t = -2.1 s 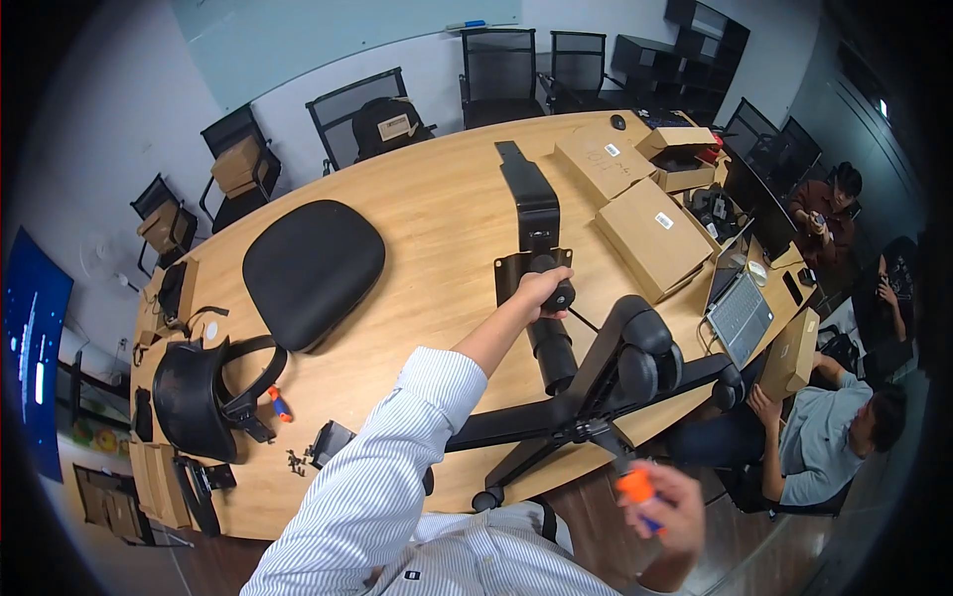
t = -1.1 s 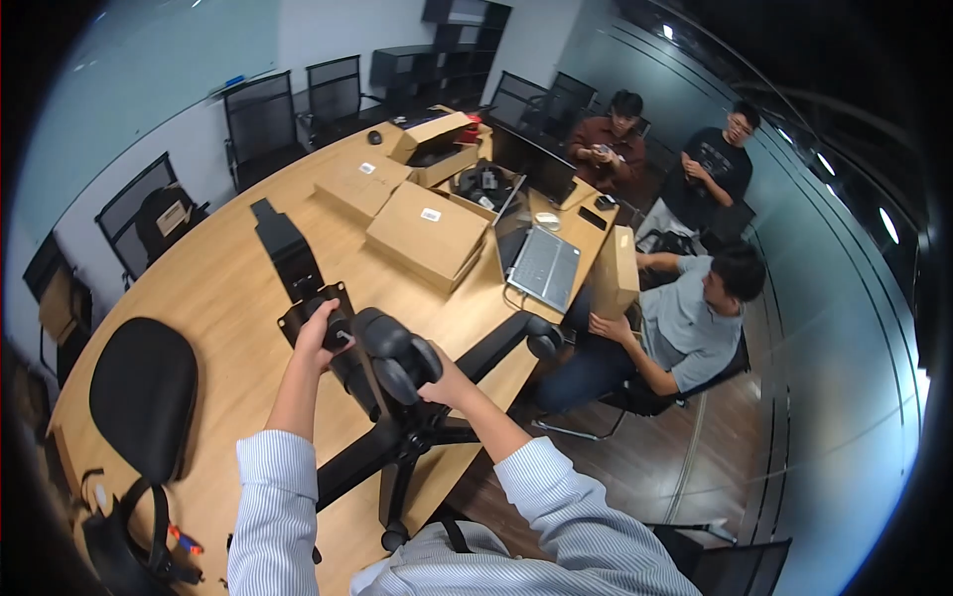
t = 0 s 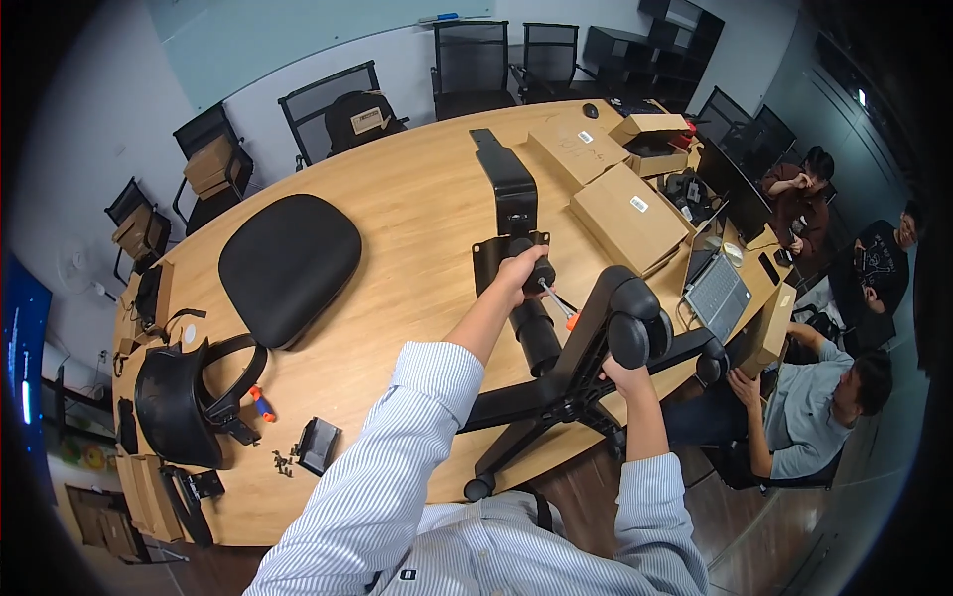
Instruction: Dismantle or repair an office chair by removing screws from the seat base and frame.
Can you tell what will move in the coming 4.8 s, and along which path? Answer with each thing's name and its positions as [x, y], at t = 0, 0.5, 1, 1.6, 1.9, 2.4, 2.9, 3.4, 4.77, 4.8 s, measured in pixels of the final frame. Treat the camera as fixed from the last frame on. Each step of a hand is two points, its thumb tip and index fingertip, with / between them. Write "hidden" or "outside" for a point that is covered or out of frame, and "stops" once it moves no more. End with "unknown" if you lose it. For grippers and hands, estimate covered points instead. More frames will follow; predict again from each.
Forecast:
left hand: [547, 246]/[542, 261] [523, 262]/[533, 292] [574, 296]/[572, 308] [572, 293]/[575, 302] [568, 291]/[571, 301] [563, 290]/[569, 297] [564, 291]/[569, 299] [565, 292]/[569, 298] [544, 274]/[552, 291] [545, 274]/[554, 290]
right hand: [598, 349]/[591, 330] [604, 327]/[601, 306] [604, 336]/[598, 311] [621, 351]/[607, 360] [611, 362]/[613, 342] [610, 358]/[606, 355] [615, 359]/[609, 362] [613, 352]/[614, 344] [598, 355]/[597, 349] [601, 353]/[600, 347]

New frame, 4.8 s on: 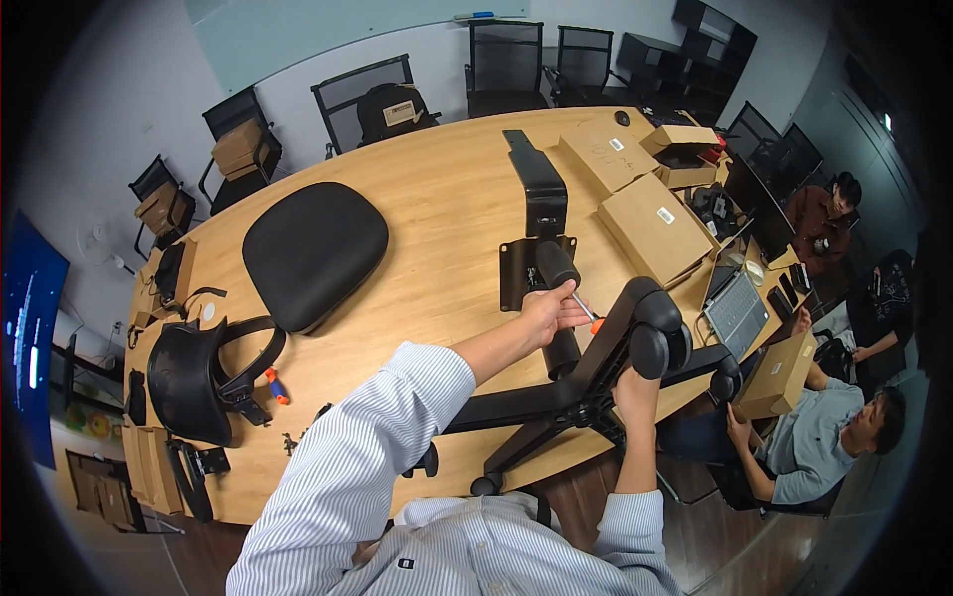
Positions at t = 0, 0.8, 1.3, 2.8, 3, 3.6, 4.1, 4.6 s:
left hand: [571, 279]/[579, 297] [563, 281]/[574, 292] [568, 281]/[574, 290] [564, 285]/[579, 291] [563, 285]/[578, 291] [585, 296]/[586, 303] [577, 292]/[580, 299] [575, 287]/[581, 292]
right hand: [620, 363]/[619, 357] [627, 347]/[633, 334] [626, 357]/[623, 366] [630, 360]/[633, 348] [626, 359]/[632, 346] [634, 357]/[633, 355] [623, 366]/[631, 347] [625, 356]/[626, 356]

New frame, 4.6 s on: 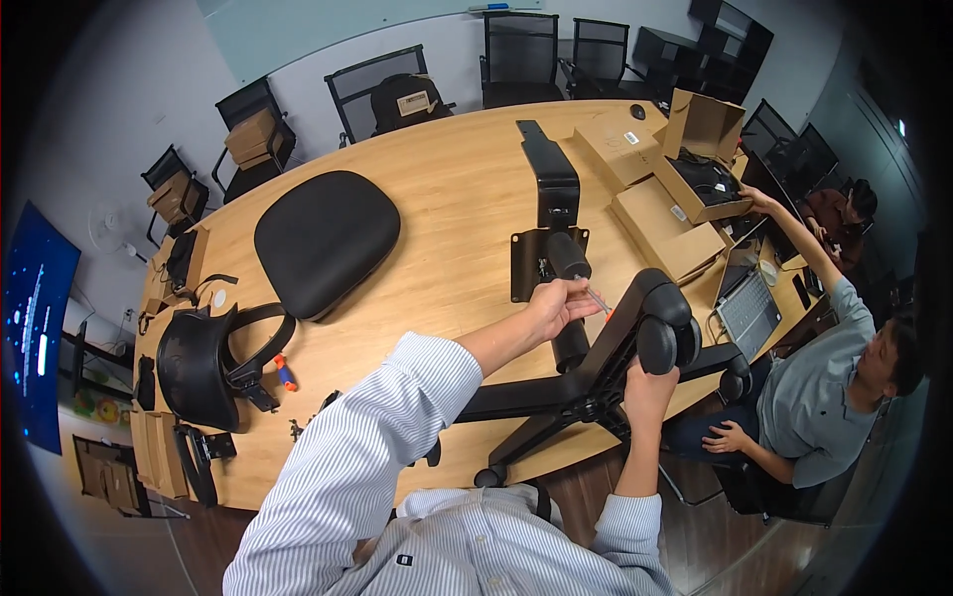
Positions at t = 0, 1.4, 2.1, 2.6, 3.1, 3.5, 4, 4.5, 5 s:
right hand: [632, 350]/[634, 350] [628, 346]/[635, 335] [633, 340]/[640, 326] [631, 362]/[628, 365] [633, 356]/[633, 353] [636, 339]/[643, 324] [635, 339]/[637, 328] [637, 365]/[636, 345] [633, 359]/[636, 343]

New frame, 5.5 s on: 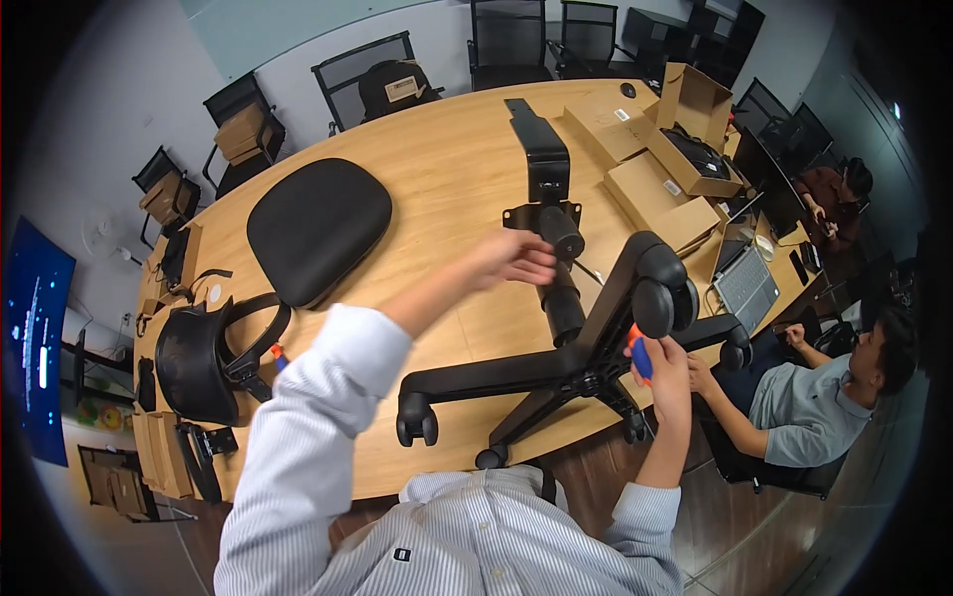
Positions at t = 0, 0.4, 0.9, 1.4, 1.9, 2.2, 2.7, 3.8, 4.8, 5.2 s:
long orange and blue screwdriver: [634, 335] [647, 441] [472, 368] [391, 382] [393, 393] [389, 393] [408, 306] [504, 254] hidden hidden
left hand: [529, 242]/[537, 251] [377, 361]/[375, 351] [365, 346]/[363, 331] [387, 343]/[400, 378] [413, 367]/[412, 379] [408, 368]/[410, 378] [441, 281]/[427, 296] [555, 202]/[538, 213] [561, 210]/[542, 214] [559, 209]/[538, 211]
right hand: [647, 333]/[634, 344] [673, 441]/[648, 427] [493, 380]/[478, 363] [693, 290]/[666, 292] [549, 225]/[552, 236] [543, 245]/[560, 244] [558, 209]/[541, 232] [543, 222]/[543, 236] [554, 225]/[554, 243] [548, 250]/[571, 229]

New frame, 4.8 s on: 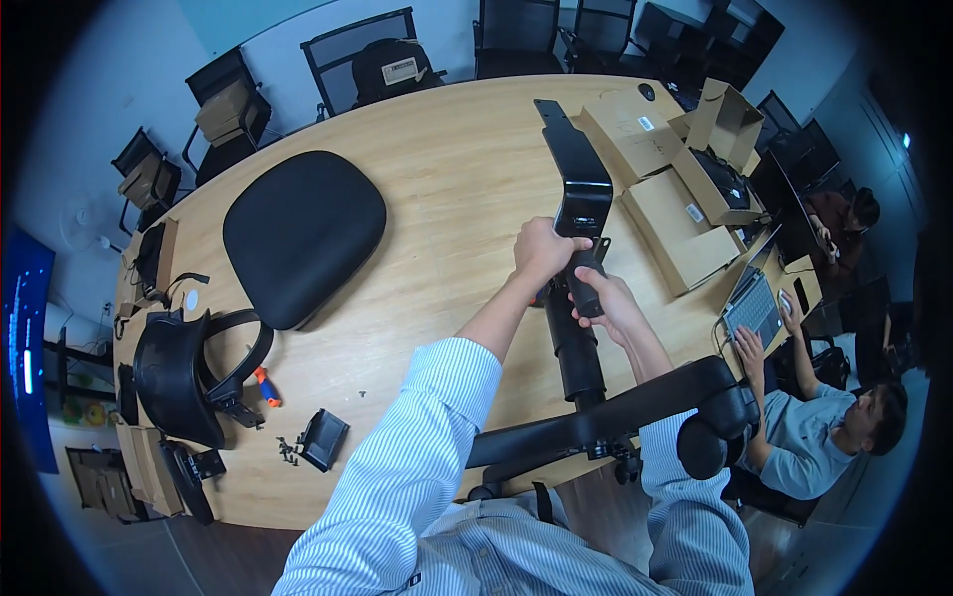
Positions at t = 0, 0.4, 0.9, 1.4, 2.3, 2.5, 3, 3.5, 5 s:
black cylindrical tension knob: [587, 288] [583, 276] [583, 286] [594, 282] [596, 289] [590, 288] [589, 291] [586, 292] [573, 274]
right hand: [579, 267]/[575, 283] [567, 291]/[594, 268] [606, 271]/[561, 297] [569, 289]/[603, 277] [609, 272]/[570, 284] [582, 280]/[576, 286] [609, 272]/[564, 291] [602, 270]/[569, 288] [558, 280]/[590, 273]

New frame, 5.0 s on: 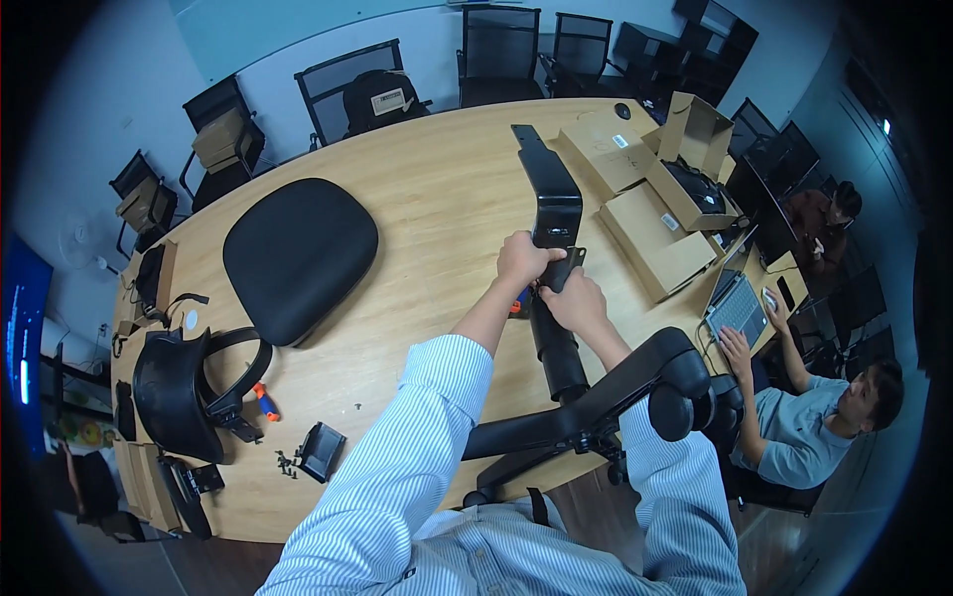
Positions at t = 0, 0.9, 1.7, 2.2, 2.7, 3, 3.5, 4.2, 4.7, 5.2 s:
long orange and blue screwdriver: [518, 302] [510, 298] [520, 298] [524, 298] [524, 298] [524, 299] [526, 299] [529, 313] [534, 315] [538, 312]
left hand: [560, 255]/[538, 253] [559, 254]/[546, 254] [561, 255]/[541, 253] [565, 254]/[545, 253] [566, 254]/[544, 255] [565, 254]/[544, 255] [567, 253]/[545, 255] [559, 262]/[550, 279] stops
right hand: [545, 291]/[575, 284] [577, 275]/[546, 289] [553, 285]/[572, 288] [568, 283]/[564, 296] [551, 312]/[578, 275] [553, 318]/[575, 270] [570, 323]/[574, 273] [572, 319]/[582, 270] [576, 279]/[550, 308] [565, 293]/[568, 293]

